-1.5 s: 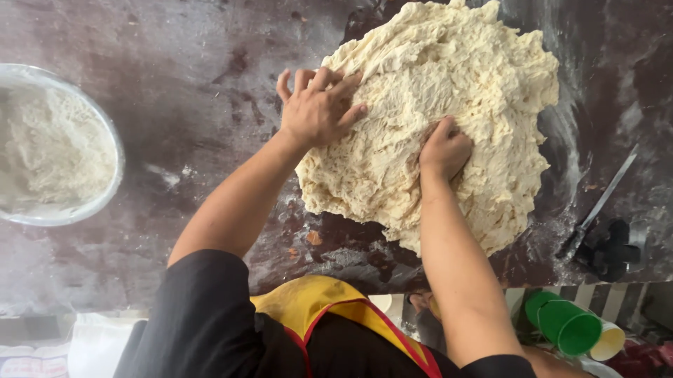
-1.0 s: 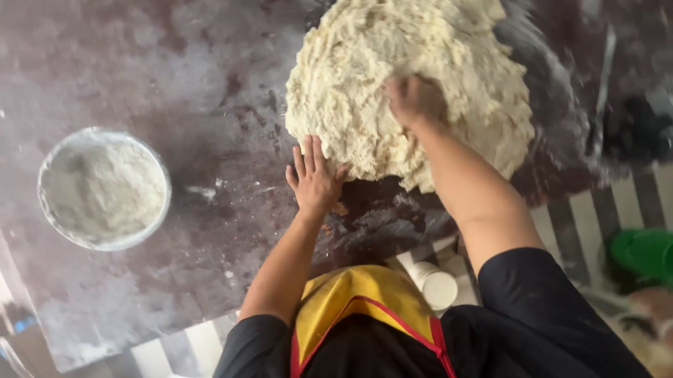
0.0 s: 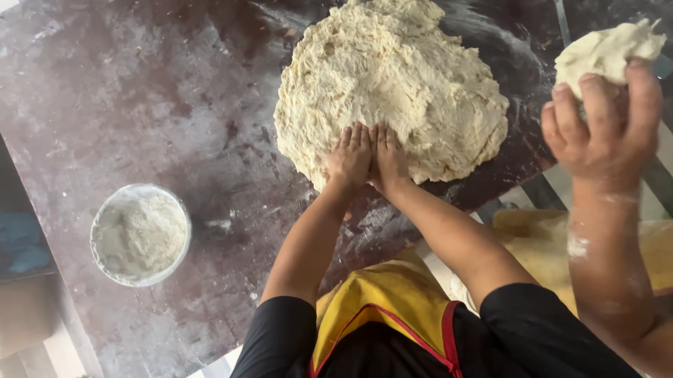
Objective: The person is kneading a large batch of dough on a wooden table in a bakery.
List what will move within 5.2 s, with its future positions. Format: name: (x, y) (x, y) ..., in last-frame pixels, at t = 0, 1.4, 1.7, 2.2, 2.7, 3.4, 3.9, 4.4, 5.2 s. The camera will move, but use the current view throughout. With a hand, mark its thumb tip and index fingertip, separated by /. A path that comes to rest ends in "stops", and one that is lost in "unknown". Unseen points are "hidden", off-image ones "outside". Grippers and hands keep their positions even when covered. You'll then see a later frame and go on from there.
large mass of pale dough: (387, 94) (364, 100) (388, 116) (403, 129) (399, 149) (402, 140) (400, 128) (400, 100) (392, 82)
left hand: (367, 161)/(365, 124) (354, 160)/(353, 150) (376, 199)/(362, 184) (377, 220)/(374, 194) (395, 198)/(397, 198) (381, 213)/(371, 197) (392, 223)/(380, 204) (391, 208)/(376, 167) (395, 203)/(370, 163)
right hand: (365, 169)/(374, 126) (369, 161)/(372, 150) (378, 182)/(383, 178) (393, 210)/(390, 194) (381, 210)/(384, 208) (405, 172)/(416, 161) (411, 206)/(404, 183) (414, 198)/(408, 176) (397, 190)/(401, 171)

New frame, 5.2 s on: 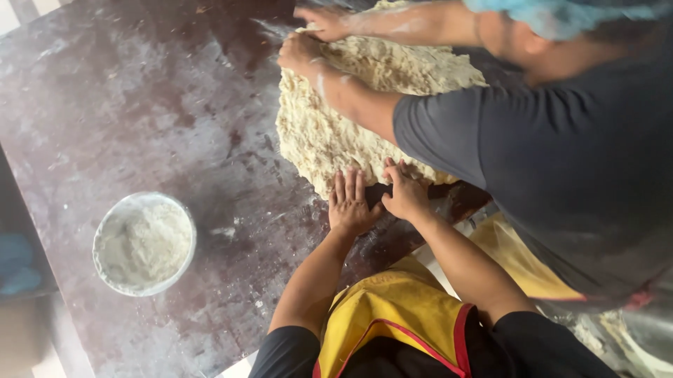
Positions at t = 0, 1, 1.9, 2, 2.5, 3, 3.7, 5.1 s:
large mass of pale dough: (373, 100) (369, 111) (386, 110) (386, 110) (386, 110) (386, 110) (386, 125) hidden
left hand: (382, 205)/(358, 170) (375, 207)/(359, 175) (376, 205)/(361, 173) (377, 204)/(363, 172) (376, 211)/(362, 178) (378, 201)/(364, 170) (362, 157)/(348, 141) unknown
right hand: (385, 195)/(386, 177) (381, 201)/(387, 179) (541, 337)/(542, 339) (556, 334)/(562, 339) (556, 324)/(590, 362) (409, 116)/(379, 104) (377, 185)/(380, 149) unknown

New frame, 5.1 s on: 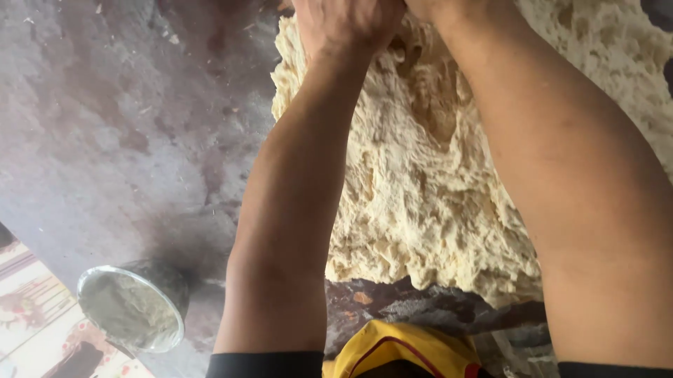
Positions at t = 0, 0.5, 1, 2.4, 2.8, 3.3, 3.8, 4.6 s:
large mass of pale dough: hidden hidden (435, 140) (498, 204) (528, 191) (521, 179) (512, 171) (524, 222)

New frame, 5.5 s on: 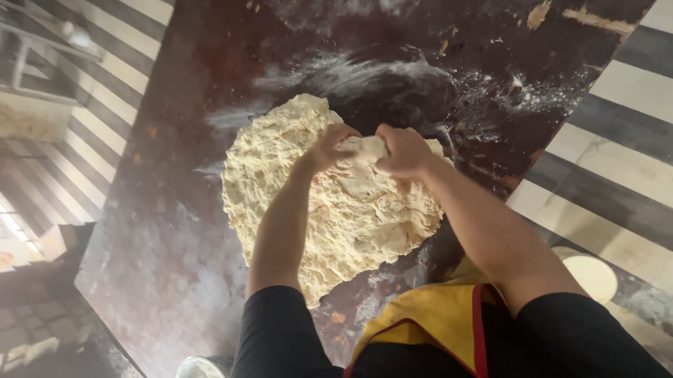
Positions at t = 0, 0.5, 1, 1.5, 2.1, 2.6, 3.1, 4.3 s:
large mass of pale dough: (331, 197) (320, 163) (308, 189) (303, 194) (303, 165) (289, 164) (312, 187) (304, 197)
left hand: (355, 156)/(357, 138) (357, 131)/(354, 126) (357, 120)/(356, 125) (371, 114)/(372, 116) (353, 101)/(317, 89) unknown
right hand: (377, 160)/(379, 142) (383, 153)/(388, 144) (372, 170)/(373, 170) (393, 282)/(393, 230) (367, 146)/(380, 123) (365, 191)/(373, 189) (371, 188)/(387, 168) (372, 261)/(371, 239)

